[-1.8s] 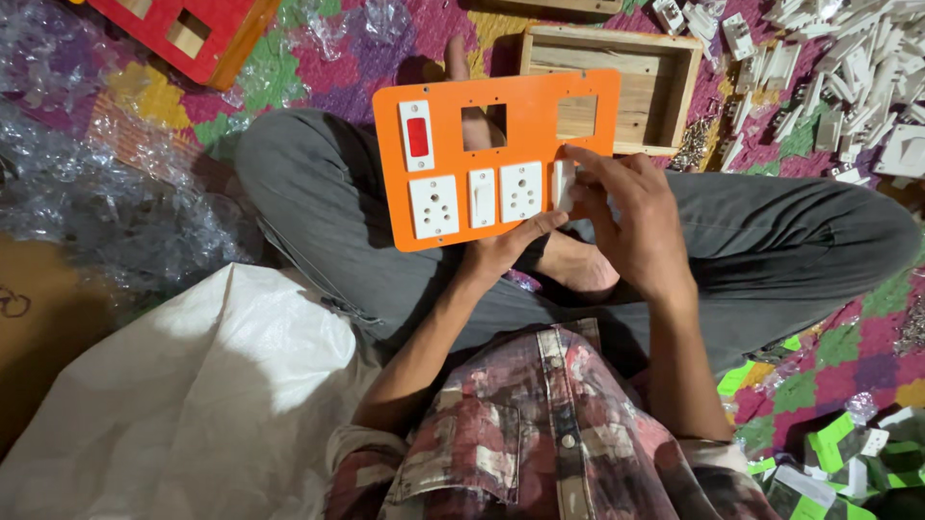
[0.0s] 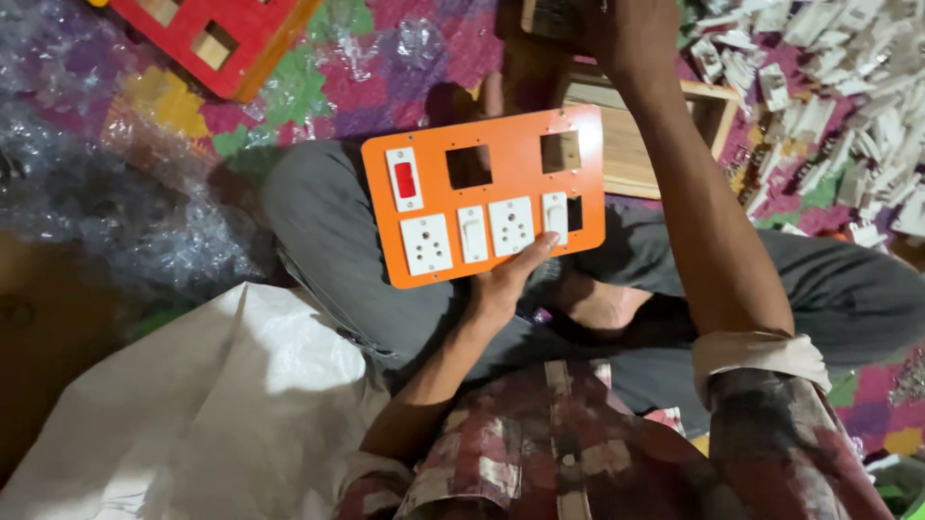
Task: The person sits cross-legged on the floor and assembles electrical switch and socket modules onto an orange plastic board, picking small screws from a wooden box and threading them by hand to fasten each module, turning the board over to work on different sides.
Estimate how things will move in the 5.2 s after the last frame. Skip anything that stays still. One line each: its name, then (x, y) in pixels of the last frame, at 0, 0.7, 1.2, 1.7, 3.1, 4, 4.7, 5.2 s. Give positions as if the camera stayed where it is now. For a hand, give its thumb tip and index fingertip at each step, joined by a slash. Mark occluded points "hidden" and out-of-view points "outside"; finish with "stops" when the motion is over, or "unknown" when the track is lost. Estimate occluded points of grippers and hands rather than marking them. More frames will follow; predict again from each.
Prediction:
orange plastic switchboard plate: (484, 194) (500, 210) (528, 206) (500, 204) (547, 231) (539, 240) (550, 228) (558, 229)
white switch module: (555, 218) (569, 238) (599, 239) (573, 237) (624, 260) (603, 263) (616, 253) (627, 253)
small metal screw: hidden hidden hidden (684, 227) (641, 251) hidden hidden hidden
left hand: (549, 245)/(541, 222) (561, 264)/(559, 244) (593, 266)/(588, 244) (569, 264)/(560, 241) (602, 285)/(597, 270) (592, 285)/(594, 275) (609, 278)/(603, 263) (616, 277)/(615, 261)

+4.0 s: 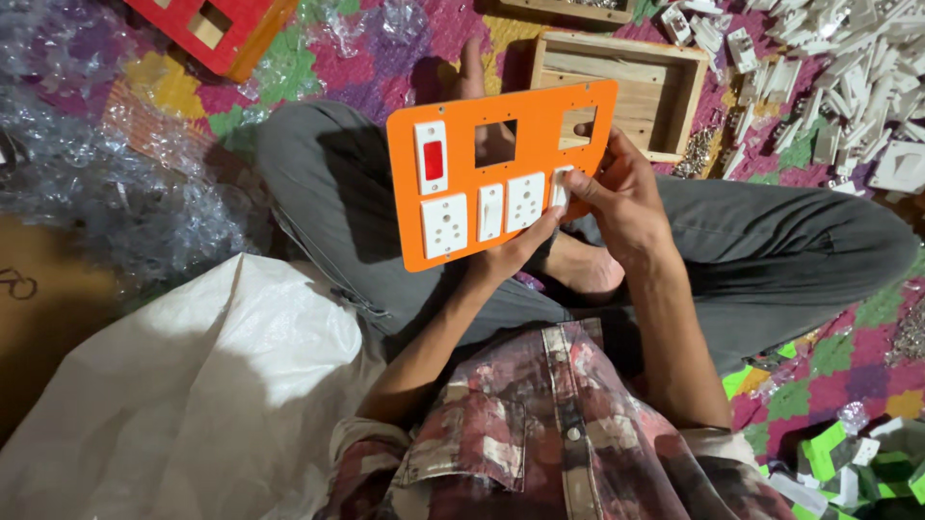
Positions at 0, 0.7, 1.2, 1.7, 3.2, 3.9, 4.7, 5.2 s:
orange plastic switchboard plate: (500, 170) (511, 160) (518, 160) (525, 161) (537, 150) (546, 153) (555, 155) (561, 154)
white switch module: (561, 189) (574, 181) (584, 181) (591, 181) (598, 179) (606, 182) (614, 184) (620, 185)
left hand: (555, 218)/(554, 203) (570, 209)/(563, 192) (577, 208)/(574, 190) (582, 207)/(584, 195) (592, 197)/(588, 175) (600, 198)/(595, 179) (609, 197)/(601, 176) (610, 197)/(603, 177)
right hand: (567, 173)/(574, 127) (582, 161)/(592, 123) (592, 161)/(600, 124) (598, 160)/(607, 123) (609, 158)/(616, 136) (618, 160)/(623, 141) (621, 162)/(628, 147) (626, 162)/(631, 147)

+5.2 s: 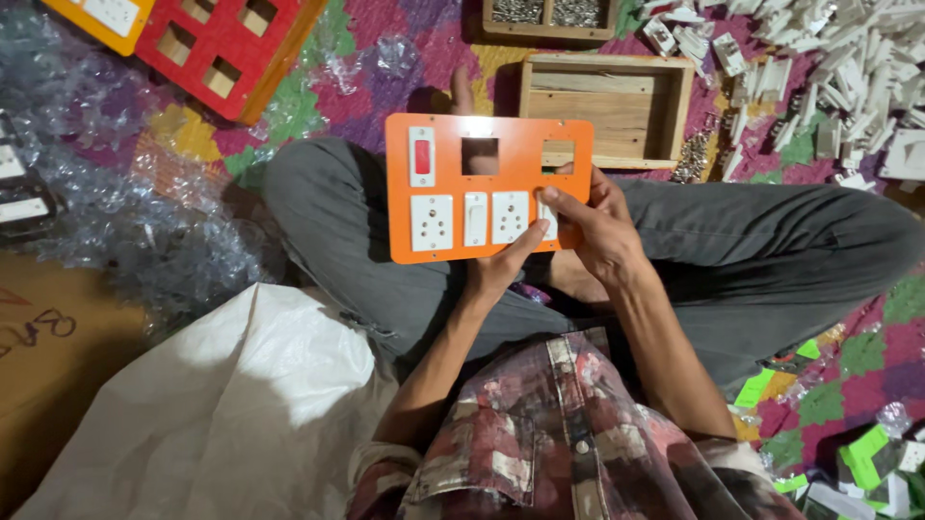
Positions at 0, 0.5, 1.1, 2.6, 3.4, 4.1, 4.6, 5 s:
orange plastic switchboard plate: (488, 188) (488, 186) (491, 185) (555, 184) (493, 162) (479, 182) stops
white switch module: (548, 214) (545, 214) (548, 215) (612, 226) (470, 122) (454, 132) stops
small metal fastener: hidden hidden hidden hidden hidden hidden (637, 137) (621, 155)
left hand: (540, 226)/(533, 207) (538, 224)/(530, 202) (540, 226)/(531, 208) (576, 268)/(609, 209) (451, 182)/(504, 163) (442, 166)/(490, 167) (440, 171)/(491, 170) (441, 164)/(492, 162)
right hand: (549, 192)/(555, 177) (547, 193)/(554, 176) (551, 196)/(558, 179) (659, 159)/(624, 177) (614, 11)/(608, 2) outside (643, 136)/(657, 141) (626, 158)/(635, 144)

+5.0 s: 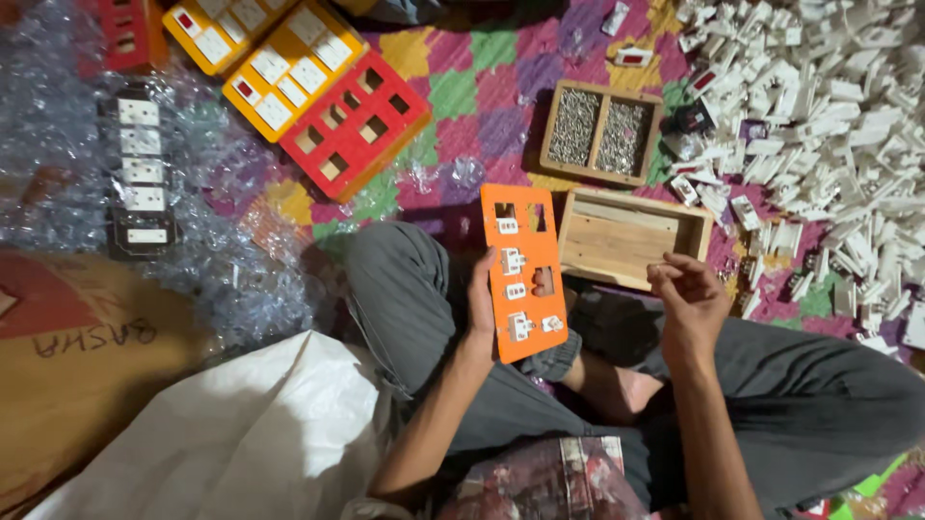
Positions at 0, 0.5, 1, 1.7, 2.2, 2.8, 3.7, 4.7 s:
orange plastic switchboard plate: (525, 270) (522, 269) (535, 268) (538, 267) (529, 265) (539, 267) (564, 282) (575, 290)
white switch module: (507, 225) (505, 223) (522, 223) (527, 223) (518, 223) (529, 222) (558, 247) (568, 259)
small metal fastener: (652, 269) (620, 270) (620, 269) hidden hidden hidden hidden (582, 258)
left hand: (491, 247)/(535, 254) (487, 245)/(529, 252) (501, 243)/(543, 256) (506, 242)/(550, 252) (498, 242)/(539, 256) (504, 244)/(549, 253) (532, 273)/(565, 275) (541, 280)/(573, 278)
right hand: (657, 272)/(666, 262) (625, 277)/(622, 270) (624, 277)/(623, 268) (610, 370)/(608, 373) (558, 506)/(560, 507) (584, 402)/(588, 398) (598, 263)/(600, 254) (584, 263)/(586, 254)

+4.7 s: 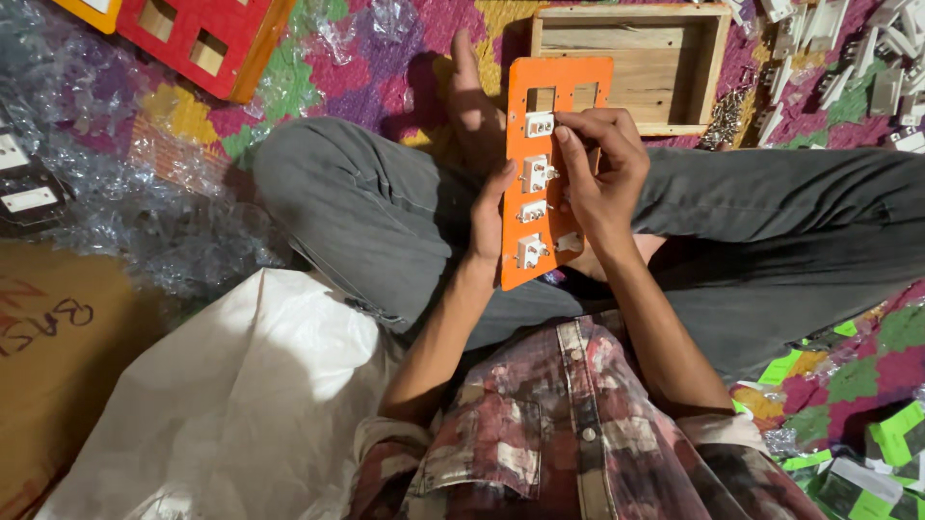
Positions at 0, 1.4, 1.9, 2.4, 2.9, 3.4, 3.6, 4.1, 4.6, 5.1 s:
orange plastic switchboard plate: (554, 168) (557, 182) (566, 188) (572, 196) (568, 195) (566, 189) (559, 185) (558, 189) (560, 193) (567, 188)
white switch module: (539, 126) (541, 142) (555, 145) (565, 156) (557, 150) (550, 137) (533, 129) (534, 140) (536, 143) (550, 145)
small metal fastener: (558, 124) (566, 142) hidden hidden hidden hidden hidden hidden hidden hidden
left hand: (507, 164)/(549, 150) (504, 180)/(551, 165) (519, 185)/(563, 185) (530, 195)/(570, 187) (524, 189)/(566, 177) (515, 177)/(559, 161) (498, 169)/(547, 149) (493, 177)/(558, 167) (494, 179)/(561, 173) (512, 187)/(571, 179)
right hand: (562, 131)/(563, 117) (566, 144)/(578, 143) (575, 161)/(588, 146) (586, 144)/(603, 168) (585, 150)/(600, 152) (581, 142)/(594, 144) (561, 160)/(562, 128) (564, 169)/(567, 141) (566, 175)/(561, 144) (581, 157)/(577, 146)

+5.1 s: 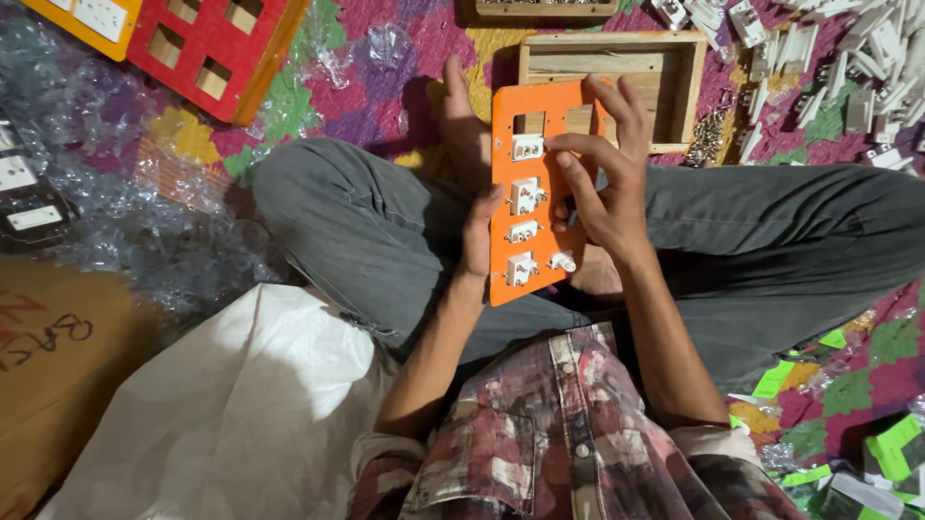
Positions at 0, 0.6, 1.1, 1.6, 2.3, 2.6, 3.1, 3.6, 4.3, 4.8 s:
orange plastic switchboard plate: (545, 188) (549, 193) (552, 186) (551, 173) (551, 167) (552, 168) (555, 168) (557, 172) (545, 179) (551, 174)
white switch module: (528, 147) (539, 150) (546, 143) (546, 121) (546, 113) (548, 113) (551, 115) (556, 120) (516, 132) (521, 131)
left hand: (493, 187)/(550, 180) (509, 193)/(539, 183) (522, 185)/(552, 184) (521, 165)/(555, 158) (522, 159)/(556, 146) (523, 156)/(557, 155) (524, 156)/(561, 153) (526, 159)/(565, 164) (478, 172)/(541, 158) (485, 171)/(547, 161)
right hand: (556, 157)/(552, 147) (551, 158)/(560, 140) (556, 137)/(563, 132) (560, 117)/(570, 124) (558, 123)/(568, 122) (557, 135)/(567, 125) (565, 124)/(577, 130) (566, 137)/(578, 133) (540, 171)/(549, 152) (543, 168)/(558, 145)

